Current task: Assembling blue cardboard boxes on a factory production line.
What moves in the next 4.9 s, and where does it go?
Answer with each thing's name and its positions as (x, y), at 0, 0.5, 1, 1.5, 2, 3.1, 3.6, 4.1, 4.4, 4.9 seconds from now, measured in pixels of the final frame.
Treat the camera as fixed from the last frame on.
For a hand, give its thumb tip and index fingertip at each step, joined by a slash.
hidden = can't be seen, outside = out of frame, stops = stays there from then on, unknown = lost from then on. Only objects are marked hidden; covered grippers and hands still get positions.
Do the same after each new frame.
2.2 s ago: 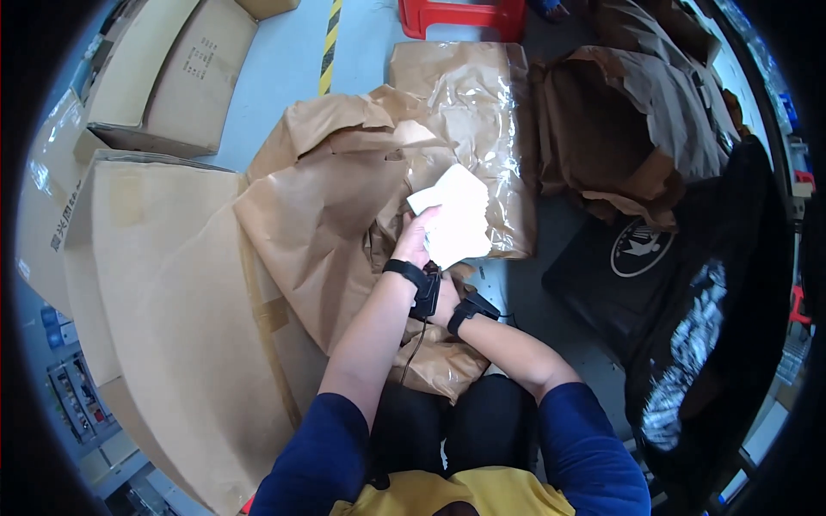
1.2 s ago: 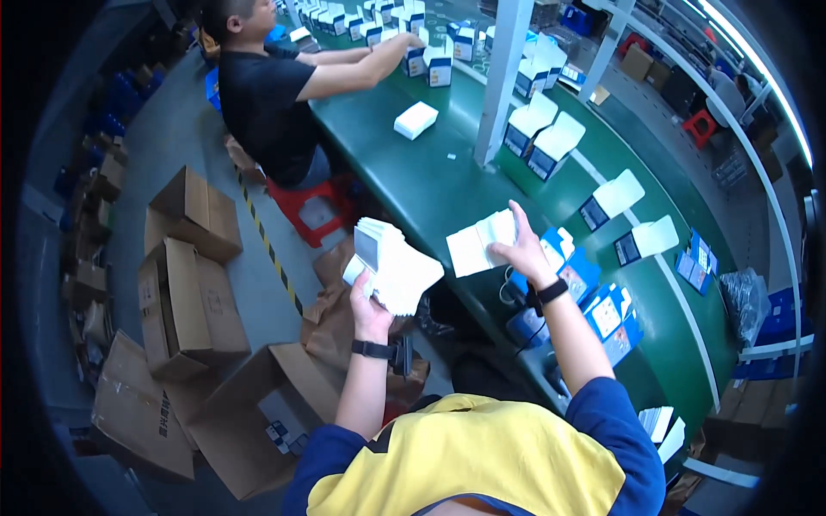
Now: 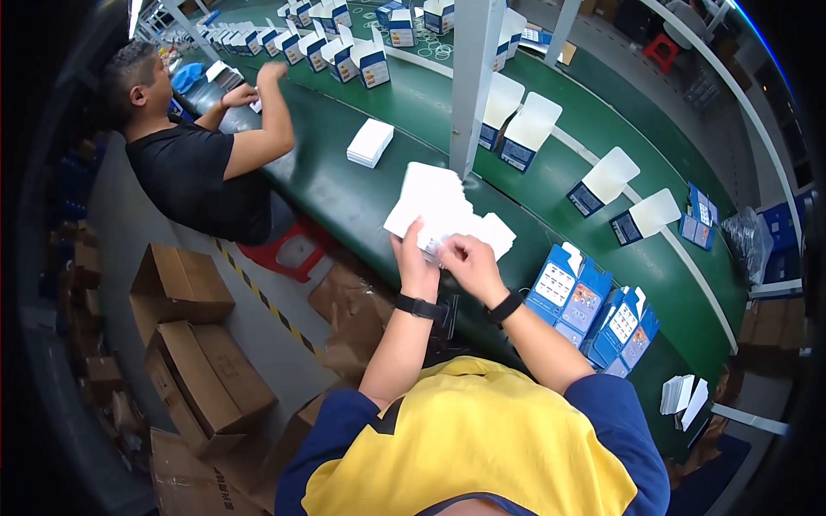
large stack of white leaflets: (429, 206) (401, 175) (401, 160) (407, 170) (418, 171) stops
small stack of white leaflets: (492, 236) (492, 236) (492, 236) (492, 236) (506, 248) (508, 252) (503, 261) (457, 242) (423, 248) (416, 224)
white folded leaflet: hidden hidden hidden hidden hidden hidden (561, 228) (569, 246) stops
white folded leaflet: hidden hidden hidden hidden hidden hidden (575, 199) (499, 267) (502, 287) (517, 288)
left hand: (420, 217)/(410, 209) (386, 176)/(378, 172) (394, 173)/(379, 164) (392, 147)/(383, 148) (483, 257)/(475, 227) (495, 268)/(485, 232) (487, 281)/(483, 239) (450, 267)/(430, 220) (411, 275)/(408, 222) (427, 243)/(409, 197)
right hand: (439, 257)/(445, 255) (417, 245)/(414, 234) (392, 262)/(386, 261) (438, 315)/(434, 304) (490, 328)/(486, 317) (512, 243)/(515, 238) (570, 213)/(578, 215) (522, 259)/(527, 265) (514, 277)/(520, 281) (526, 280)/(530, 285)

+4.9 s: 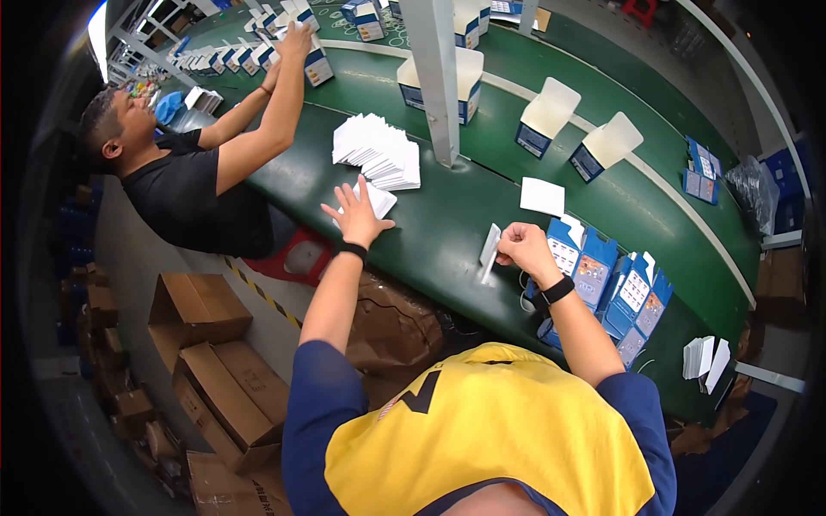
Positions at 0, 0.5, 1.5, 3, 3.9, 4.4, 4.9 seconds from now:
white folded leaflet: (542, 196) (542, 196) (541, 200) (355, 225) hidden hidden hidden
white folded leaflet: (489, 253) (466, 249) (364, 212) hidden hidden hidden hidden
blue cardboard box: (638, 302) (638, 302) (638, 302) (638, 302) (651, 319) (682, 330) (729, 349)
left hand: (393, 222)/(364, 176) (455, 257)/(454, 250) (375, 226)/(346, 231) (348, 216)/(350, 211) (624, 306)/(612, 264) (654, 289)/(629, 265) (684, 389)/(696, 325)
right hand: (498, 242)/(503, 247) (504, 223)/(508, 228) (543, 196)/(561, 192) (476, 298)/(470, 280) (629, 324)/(640, 308) (670, 344)/(677, 318) (693, 368)/(718, 315)

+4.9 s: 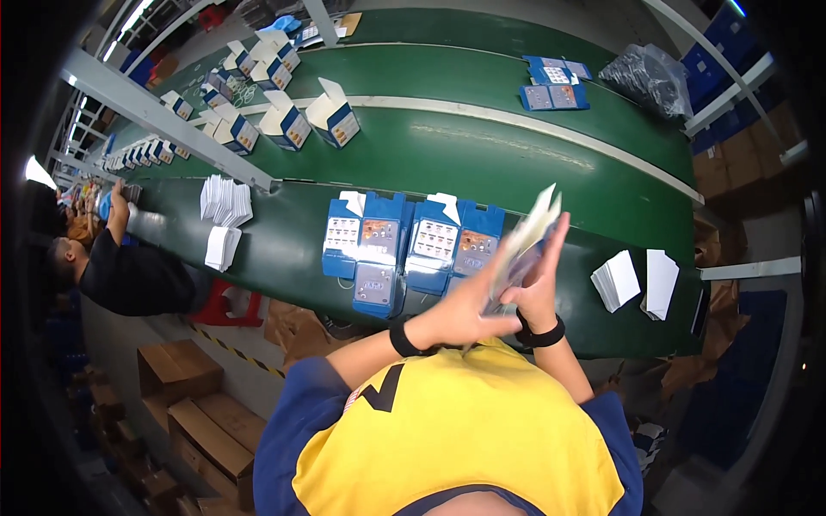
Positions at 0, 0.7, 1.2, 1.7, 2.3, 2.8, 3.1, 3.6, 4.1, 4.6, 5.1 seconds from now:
blue cardboard box: (523, 252) (444, 265) (405, 246) (374, 251) (398, 208) (367, 112) (303, 129) (413, 121) (367, 117) stops
blue cardboard box: (364, 248) (364, 248) (364, 248) (364, 248) (364, 248) (364, 248) (364, 248) (364, 248) (370, 247) (339, 258) (330, 250)
left hand: (513, 330)/(506, 238) (469, 306)/(482, 267) (476, 320)/(483, 269) (465, 334)/(471, 262) (481, 316)/(465, 203) (432, 200)/(451, 194) (416, 226)/(428, 246) (371, 246)/(340, 212) (370, 243)/(334, 218) (363, 231)/(333, 214) (321, 216)/(309, 212)
right hand: (500, 298)/(560, 214) (498, 282)/(532, 203) (498, 291)/(507, 235) (468, 288)/(478, 244) (562, 270)/(526, 195) (536, 225)/(536, 210) (461, 193)/(462, 137) (453, 152)/(452, 143) (373, 243)/(414, 212) (363, 256)/(390, 223) (358, 246)/(369, 246)

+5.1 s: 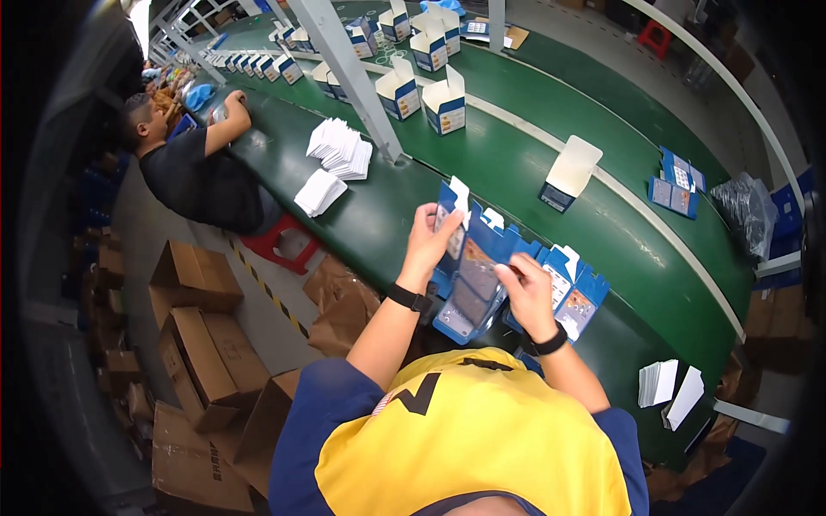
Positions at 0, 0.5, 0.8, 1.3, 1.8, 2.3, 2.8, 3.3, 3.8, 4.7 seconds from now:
blue cardboard box: (470, 264) (615, 286) (629, 303) (642, 311) (639, 318) (635, 321) (655, 330) (637, 321) (617, 197) (618, 203)
blue cardboard box: hidden (507, 269) (507, 269) (507, 269) (507, 269) (507, 269) (507, 269) (507, 269) (507, 269) (546, 269)
left hand: (456, 219)/(439, 207) (566, 344)/(583, 281) (554, 324)/(574, 245) (563, 343)/(593, 287) (570, 357)/(600, 317) (558, 364)/(601, 309) (591, 371)/(613, 263) (582, 355)/(604, 268) (493, 242)/(491, 201) (531, 236)/(518, 214)
right hand: (494, 270)/(503, 274) (581, 305)/(630, 253) (588, 354)/(632, 264) (612, 316)/(642, 264) (608, 326)/(631, 282) (579, 325)/(597, 288) (673, 352)/(655, 266) (659, 318)/(647, 264) (604, 231)/(629, 195) (538, 322)/(565, 271)

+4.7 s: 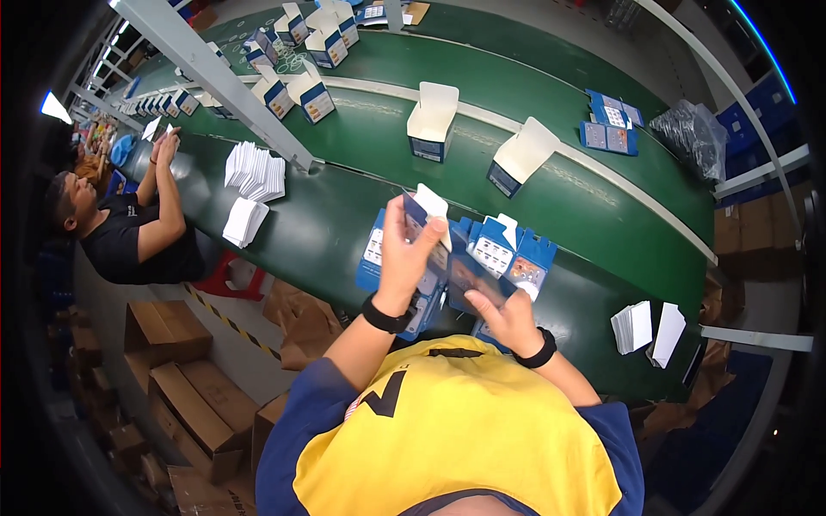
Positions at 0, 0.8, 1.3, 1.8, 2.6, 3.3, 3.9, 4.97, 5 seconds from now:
blue cardboard box: (449, 255) (557, 297) (572, 303) (574, 306) (568, 308) (574, 297) (555, 173) (604, 206) (604, 206)
blue cardboard box: hidden (421, 259) (421, 259) (421, 259) (421, 259) (421, 259) (419, 268) (579, 279) (579, 282)
left hand: (435, 220)/(420, 198) (504, 299)/(506, 226) (514, 318)/(540, 292) (527, 333)/(544, 287) (523, 337)/(551, 283) (533, 317)/(554, 272) (410, 252)/(391, 226) (543, 337)/(549, 261) (541, 330)/(542, 253)
right hand: (468, 306)/(488, 246) (548, 346)/(568, 231) (570, 294)/(585, 230) (549, 317)/(569, 263) (533, 298)/(542, 255) (596, 254)/(571, 221) (545, 198)/(582, 169) (565, 323)/(595, 242) (570, 325)/(597, 243)

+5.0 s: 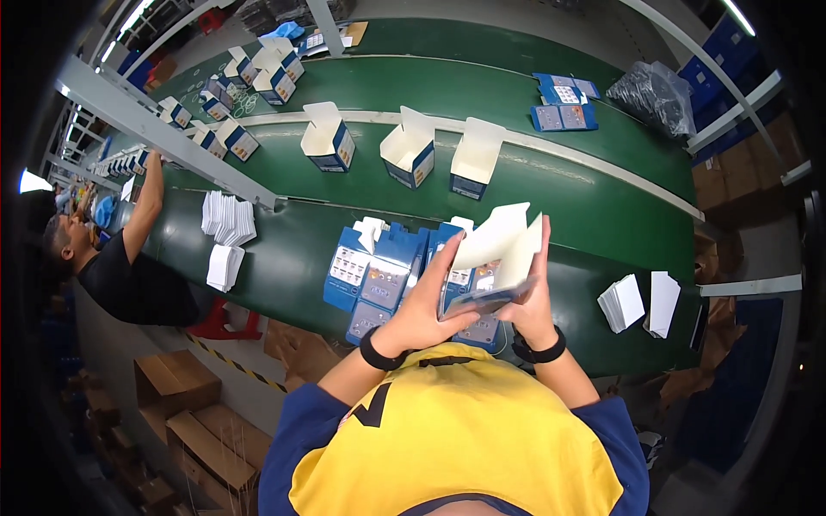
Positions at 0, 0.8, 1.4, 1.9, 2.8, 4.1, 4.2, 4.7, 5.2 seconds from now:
blue cardboard box: (492, 264) (498, 296) (494, 305) (512, 307) (517, 161) (521, 175) stops
blue cardboard box: (370, 279) (370, 279) (370, 279) (370, 279) (390, 282) (527, 279) (526, 293) (535, 302) (525, 303)
left hand: (480, 328)/(463, 243) (488, 334)/(490, 296) (489, 350)/(491, 290) (502, 353)/(503, 264) (381, 276)/(352, 245) (508, 325)/(489, 246) (500, 315)/(485, 239) (506, 326)/(517, 294) (511, 335)/(514, 286)
right hand: (498, 317)/(531, 219) (525, 290)/(525, 236) (496, 304)/(503, 260) (529, 308)/(516, 239) (510, 192)/(542, 150) (538, 320)/(570, 226) (541, 331)/(560, 231) (556, 289)/(560, 226) (520, 303)/(528, 260)

